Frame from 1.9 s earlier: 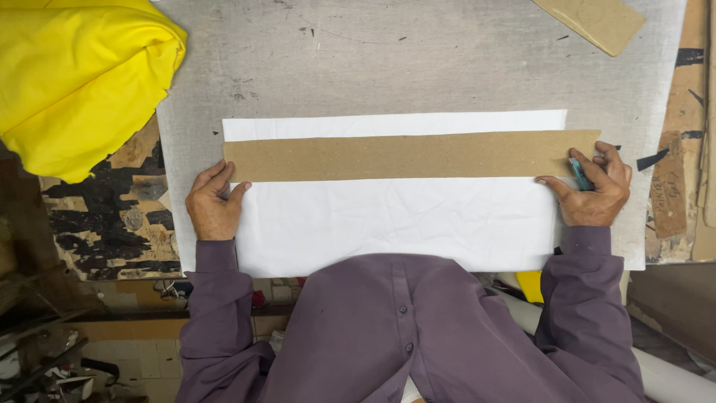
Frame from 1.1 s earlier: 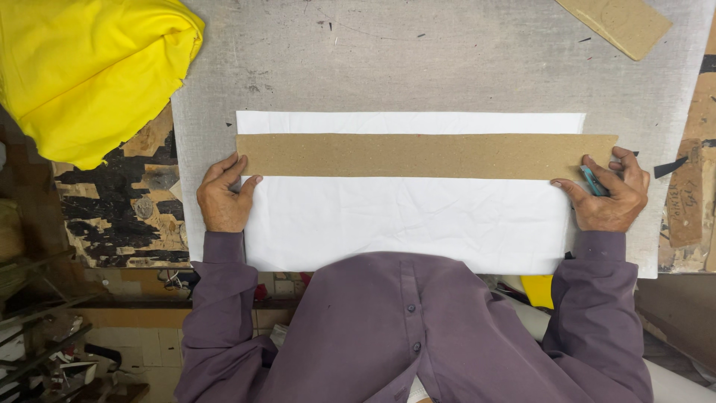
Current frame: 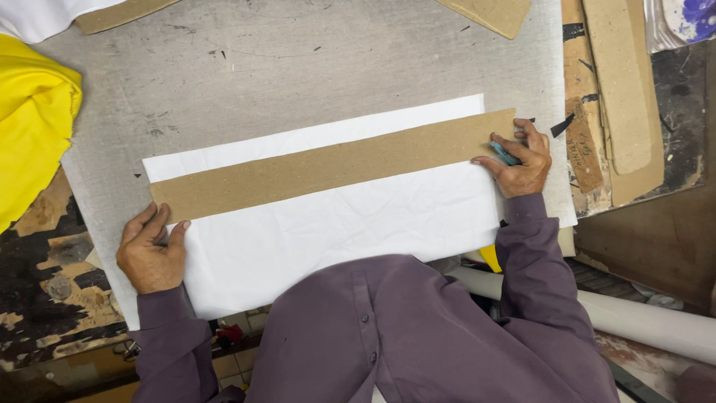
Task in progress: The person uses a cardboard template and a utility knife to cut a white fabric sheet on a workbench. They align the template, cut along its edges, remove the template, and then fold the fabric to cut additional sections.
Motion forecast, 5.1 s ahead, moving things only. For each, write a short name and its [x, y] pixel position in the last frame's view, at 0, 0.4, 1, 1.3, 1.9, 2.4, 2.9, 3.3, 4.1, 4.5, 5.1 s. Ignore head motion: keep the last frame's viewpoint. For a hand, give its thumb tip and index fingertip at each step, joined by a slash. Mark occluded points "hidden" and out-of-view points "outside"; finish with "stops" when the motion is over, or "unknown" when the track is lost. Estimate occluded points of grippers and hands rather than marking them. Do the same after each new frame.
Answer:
long brown cardboard template: [341, 163] [357, 155] [357, 154] [360, 153] [358, 155] [358, 154] [359, 154] [359, 155] [347, 157] stops
teal utility knife: [503, 153] [503, 149] [504, 146] [506, 144] [507, 146] [509, 146] [509, 146] [510, 146] [359, 146] [314, 152] [247, 160]
left hand: [185, 224]/[165, 205] [185, 220]/[164, 201] [185, 218]/[165, 201] [186, 218]/[165, 201] [186, 218]/[166, 200] [187, 219]/[166, 201] [187, 219]/[165, 202] [188, 219]/[166, 202] [238, 197]/[165, 189] [244, 198]/[161, 186] [251, 198]/[159, 188]
right hand: [473, 165]/[495, 136] [471, 159]/[487, 136] [473, 144]/[490, 129] [472, 140]/[496, 127] [474, 139]/[488, 136] [472, 130]/[457, 149] [492, 147]/[476, 148] [492, 146]/[480, 147] [348, 144]/[338, 134] [169, 178]/[159, 172] [198, 177]/[187, 170]

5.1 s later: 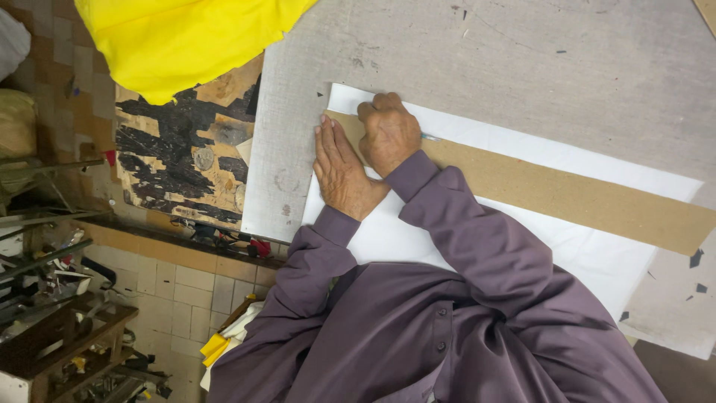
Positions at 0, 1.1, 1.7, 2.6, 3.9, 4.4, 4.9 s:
teal utility knife: [423, 137] [632, 207] outside [706, 183] outside stops
narrow white fabric strip: hidden hidden [497, 148] [518, 143] [598, 93] [581, 100] [523, 38]
left hand: [400, 171]/[330, 123] [466, 202]/[460, 164] [461, 203]/[456, 167] [354, 104]/[331, 81] [513, 40]/[513, 8] [514, 72]/[497, 63] unknown
right hand: [369, 129]/[364, 118] [578, 191]/[570, 178] [673, 215]/[662, 205] [656, 199]/[692, 181] outside outside outside

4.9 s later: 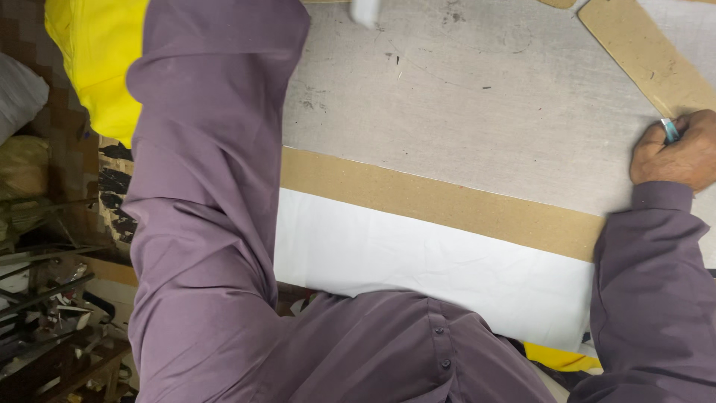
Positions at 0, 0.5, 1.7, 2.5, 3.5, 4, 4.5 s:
long brown cardboard template: [442, 203] [442, 203] [494, 208] [711, 148] stops
teal utility knife: [671, 131] [670, 132] [594, 240] outside stops
large white fabric sheet: [431, 246] [431, 246] [427, 258] [421, 240] [414, 284] [436, 210] [474, 266]
narrow white fabric strip: [447, 93] [360, 35] stops
right hand: [670, 135]/[675, 129] [669, 133]/[674, 128] [566, 231]/[586, 219] [631, 279]/[684, 266] [561, 266]/[566, 234] unknown

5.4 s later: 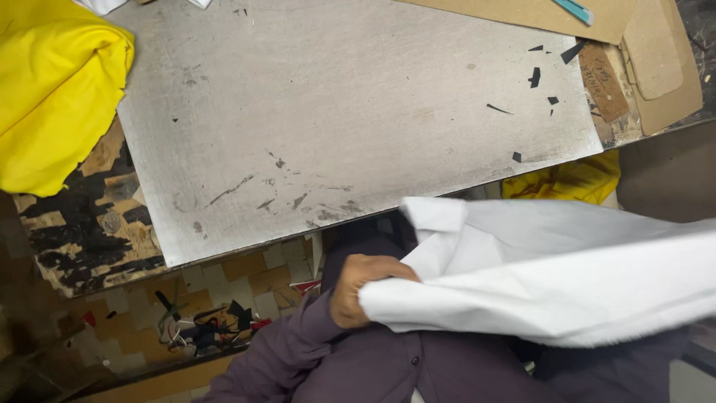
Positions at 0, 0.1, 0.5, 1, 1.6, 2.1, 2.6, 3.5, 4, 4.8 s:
large white fabric sheet: [548, 269] [520, 239] [409, 116] [412, 84] [407, 85] [413, 80] [416, 78] [380, 98] [371, 120] [362, 122]
left hand: [404, 309]/[415, 280] [343, 292]/[358, 267] [280, 311]/[279, 299] [241, 251]/[212, 250] [283, 96]/[249, 72] [296, 36]/[265, 14] [298, 18]/[292, 3] [223, 160]/[187, 110] [242, 117]/[225, 95] [204, 71]/[200, 78]

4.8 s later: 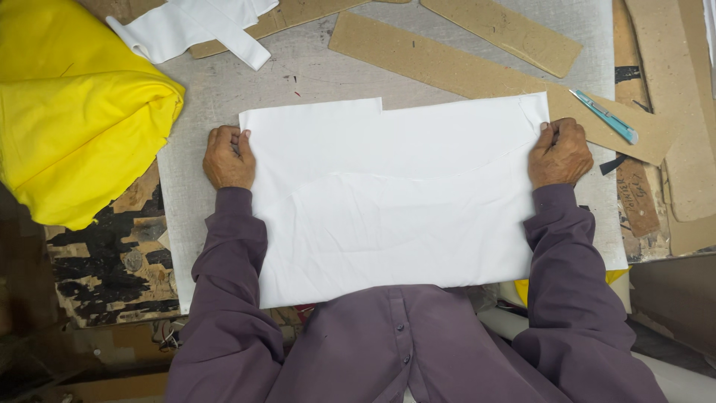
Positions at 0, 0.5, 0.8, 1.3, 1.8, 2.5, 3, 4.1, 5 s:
left hand: [245, 129]/[240, 135] [242, 128]/[238, 130] [242, 127]/[238, 129] [241, 126]/[239, 127] [241, 125]/[239, 126] [239, 126]/[237, 125] [240, 130]/[231, 119] [365, 228]/[344, 176] [266, 257]/[245, 244]
right hand: [545, 126]/[552, 131] [543, 121]/[552, 131] [544, 123]/[553, 130] [544, 120]/[554, 128] [544, 115]/[555, 126] [544, 117]/[554, 128] [545, 119]/[554, 131] [475, 203]/[519, 160] [555, 188]/[557, 187]

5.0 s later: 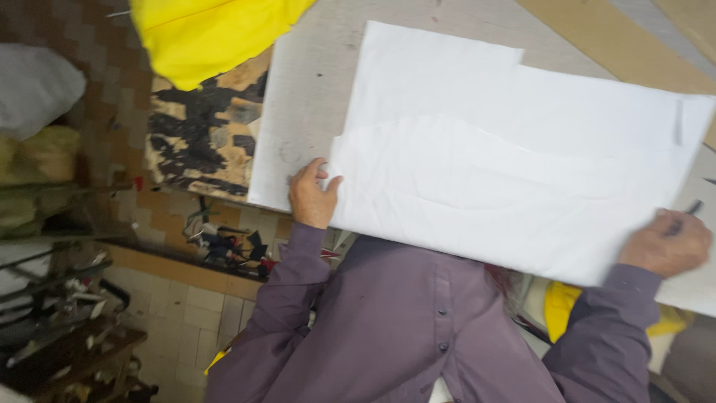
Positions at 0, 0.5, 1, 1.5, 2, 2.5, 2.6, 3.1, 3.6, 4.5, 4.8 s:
long brown cardboard template: [615, 47] [615, 47] [615, 47] [615, 47] [615, 47] [630, 78] [631, 77] [632, 65] [678, 53] [511, 151] [396, 145]
large white fabric sheet: [503, 162] [477, 166] [480, 164] [489, 169] [503, 166] stops
left hand: [337, 182]/[322, 162] [335, 181]/[321, 156] [351, 167]/[346, 129] [431, 200]/[414, 147] [429, 200]/[413, 146] [431, 199]/[414, 146] [431, 199]/[413, 147] [434, 199]/[417, 146] [435, 198]/[418, 145] [412, 193]/[402, 131] [328, 143]/[325, 102]
right hand: [669, 215]/[671, 214] [644, 259]/[649, 263] [647, 241]/[648, 252] [675, 226]/outside [624, 163]/[650, 140] [697, 140]/outside [698, 137]/outside outside outside [615, 162]/[615, 167] [482, 166]/[483, 164]

